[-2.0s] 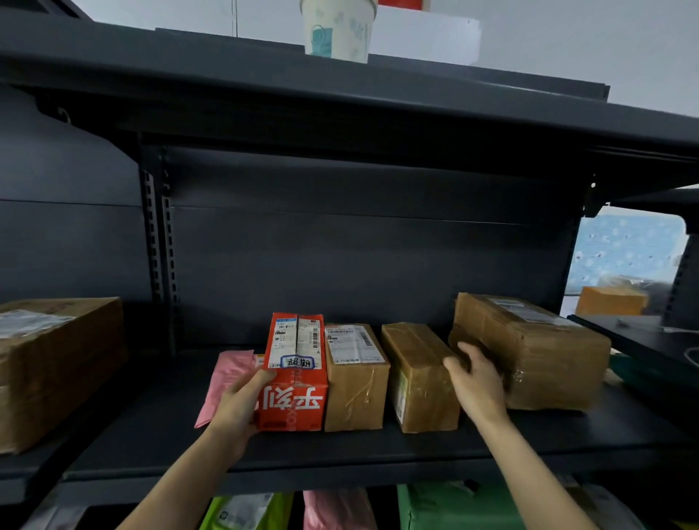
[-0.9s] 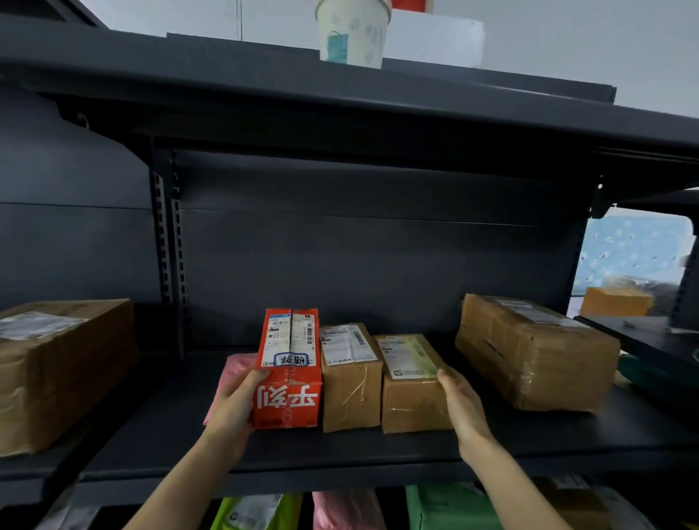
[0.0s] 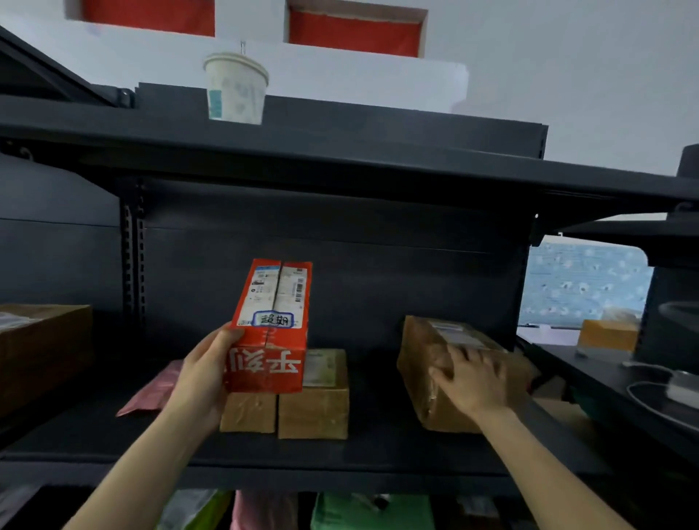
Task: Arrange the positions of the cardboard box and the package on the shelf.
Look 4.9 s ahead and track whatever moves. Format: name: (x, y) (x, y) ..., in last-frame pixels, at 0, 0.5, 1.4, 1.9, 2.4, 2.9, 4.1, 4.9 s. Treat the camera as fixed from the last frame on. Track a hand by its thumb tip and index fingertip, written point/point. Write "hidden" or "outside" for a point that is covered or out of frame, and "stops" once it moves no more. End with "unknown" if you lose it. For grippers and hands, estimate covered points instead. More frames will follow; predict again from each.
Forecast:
red cardboard box: (270, 326) (404, 379) (389, 414) (385, 458) outside outside outside outside
large taped cardboard box: (459, 369) (478, 359) (462, 374) stops
left hand: (240, 329)/(246, 328) (384, 380)/(382, 375) (368, 418)/(367, 412) (356, 485)/(360, 467) outside outside outside outside
right hand: (433, 362)/(448, 338) (473, 449)/(481, 408) (504, 441)/(499, 409) outside outside outside outside outside

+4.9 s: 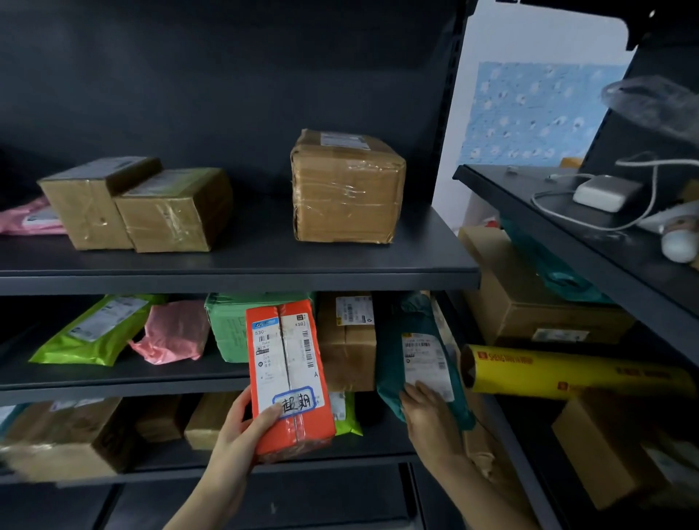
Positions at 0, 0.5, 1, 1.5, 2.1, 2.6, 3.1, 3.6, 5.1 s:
red cardboard box: (288, 378) (288, 372) (267, 372) (263, 375) (234, 393) (140, 372) (155, 351) (125, 387) (103, 389)
green cardboard box: (229, 326) (229, 326) (229, 326) (229, 326) (229, 326) (229, 326) (273, 332) (264, 346) (258, 348)
left hand: (279, 411)/(268, 382) (279, 405)/(266, 378) (258, 404)/(248, 376) (250, 405)/(242, 377) (228, 421)/(214, 396) (129, 392)/(123, 380) (144, 358)/(145, 348) (100, 402)/(109, 384) (79, 407)/(84, 387)
right hand: (416, 447)/(405, 416) (400, 388)/(392, 367) (306, 345)/(342, 316) (332, 370)/(327, 338) (361, 359)/(341, 327) (276, 346)/(289, 312) (271, 337)/(305, 312) (258, 361)/(292, 324) (263, 420)/(239, 356)

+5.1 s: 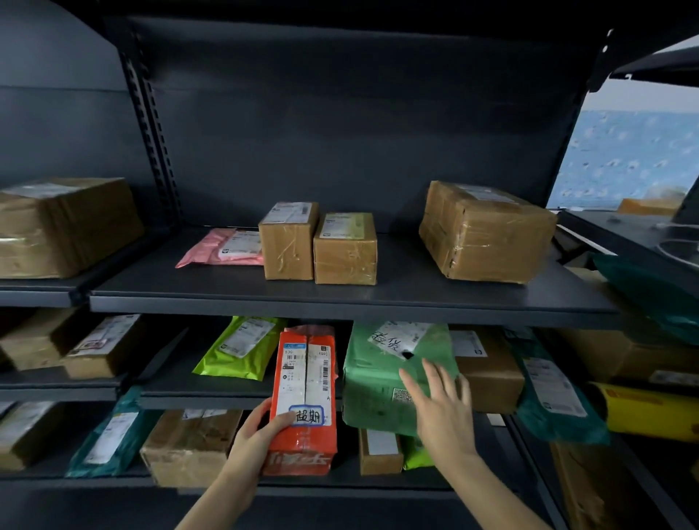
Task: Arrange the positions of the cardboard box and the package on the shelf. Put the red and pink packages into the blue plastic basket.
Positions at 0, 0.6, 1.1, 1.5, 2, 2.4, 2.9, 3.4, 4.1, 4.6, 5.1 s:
red cardboard box: (305, 402) (251, 400) (206, 372) (199, 367) (212, 369) (212, 370) (215, 368) (206, 374) (74, 395) outside outside
green cardboard box: (399, 375) (393, 355) (393, 360) (393, 360) (393, 360) (393, 360) (393, 360) (393, 360) (393, 360) hidden hidden
pink plastic mailer with red-framed sticker: (311, 330) (311, 330) (302, 350) (309, 357) (300, 370) (292, 370) (289, 371) (285, 379) (175, 382) outside outside
left hand: (295, 416)/(284, 400) (241, 416)/(230, 403) (194, 383)/(192, 374) (184, 376)/(191, 367) (199, 376)/(201, 366) (198, 379)/(201, 368) (202, 381)/(204, 369) (192, 391)/(191, 379) (41, 432)/(56, 403) outside outside
right hand: (433, 441)/(405, 381) (398, 386)/(384, 340) (282, 373)/(291, 340) (293, 375)/(293, 365) (319, 378)/(337, 369) (288, 385)/(300, 364) (298, 372)/(312, 348) (304, 383)/(312, 363) (199, 386)/(182, 364) outside outside

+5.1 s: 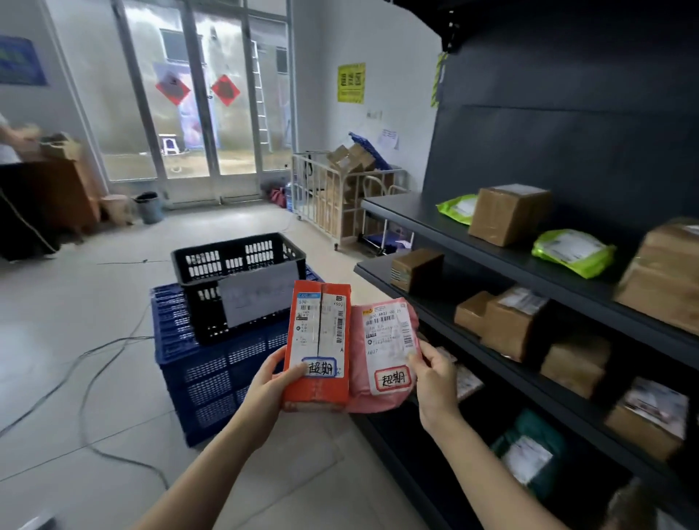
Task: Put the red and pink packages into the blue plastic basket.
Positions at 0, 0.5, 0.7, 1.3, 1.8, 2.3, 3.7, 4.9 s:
red cardboard box: (318, 345) (258, 302) (258, 281) (241, 253) (241, 242) (258, 260) (259, 281) (259, 281)
pink plastic mailer with red-framed sticker: (383, 354) (307, 297) (302, 276) (275, 243) (266, 233) (278, 248) (278, 280) (279, 277)
left hand: (309, 368)/(300, 349) (253, 316)/(244, 308) (256, 291)/(244, 287) (238, 258)/(228, 259) (236, 243)/(232, 249) (259, 261)/(250, 268) (260, 285)/(255, 277) (256, 255)/(257, 244)
right hand: (410, 352)/(400, 338) (327, 291)/(318, 285) (319, 271)/(311, 266) (288, 239)/(283, 233) (276, 230)/(272, 227) (285, 245)/(282, 247) (281, 284)/(282, 278) (279, 256)/(285, 245)

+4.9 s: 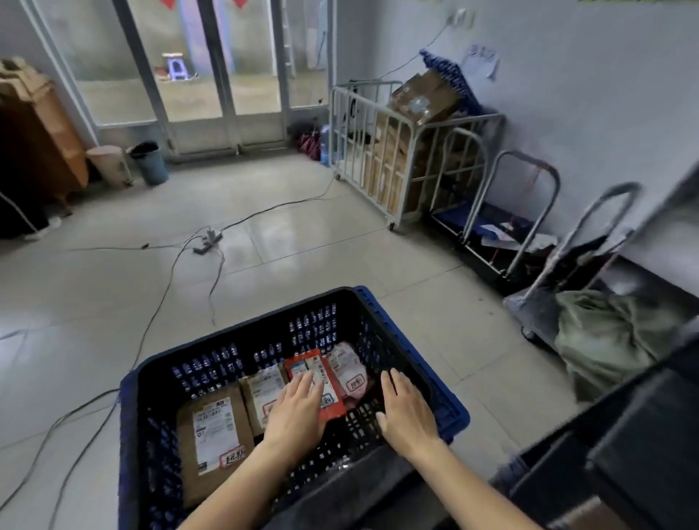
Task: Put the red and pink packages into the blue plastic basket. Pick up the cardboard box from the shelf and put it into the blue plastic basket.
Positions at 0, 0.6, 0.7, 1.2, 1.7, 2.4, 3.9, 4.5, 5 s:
left hand: (322, 407)/(322, 365) (516, 523)/(519, 452) outside/(579, 496) outside unknown
right hand: (377, 404)/(385, 362) outside/(639, 524) outside unknown

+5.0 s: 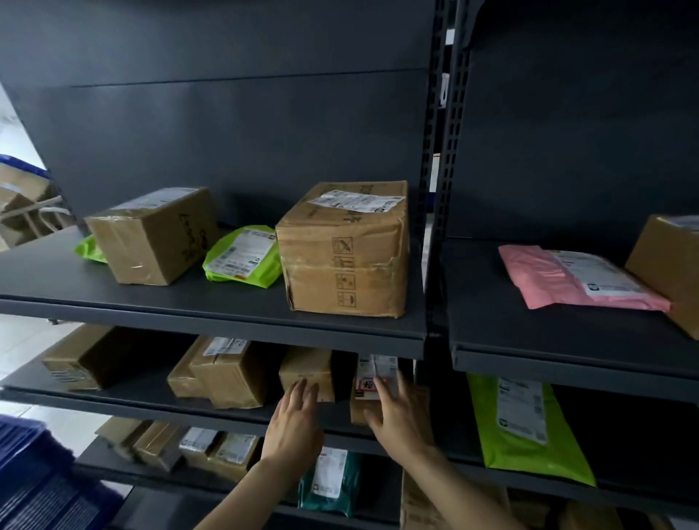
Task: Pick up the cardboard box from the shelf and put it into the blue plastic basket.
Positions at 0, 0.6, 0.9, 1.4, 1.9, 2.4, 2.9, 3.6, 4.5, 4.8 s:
small flat cardboard box with red-framed sticker: (375, 386) (374, 390) (374, 407) (375, 412) (376, 417) (377, 406) (382, 402) (362, 409) (365, 436) (338, 443)
small taped cardboard box with red-framed sticker: (307, 372) (320, 375) (311, 389) (317, 405) (318, 393) (316, 418) (320, 400) (305, 401) (300, 430) (264, 448)
left hand: (320, 417)/(312, 372) (336, 376)/(311, 349) (328, 425)/(307, 380) (291, 418)/(295, 406) (354, 417)/(311, 378) (293, 426)/(299, 419) (281, 420)/(293, 411) (292, 411)/(296, 409) (293, 469)/(292, 436) (251, 495)/(254, 453)
right hand: (362, 408)/(376, 371) (349, 413)/(377, 378) (344, 443)/(379, 399) (339, 447)/(381, 408) (370, 428)/(389, 413) (379, 429)/(388, 414) (385, 428)/(400, 410) (366, 430)/(380, 418) (374, 476)/(390, 446) (349, 485)/(363, 449)

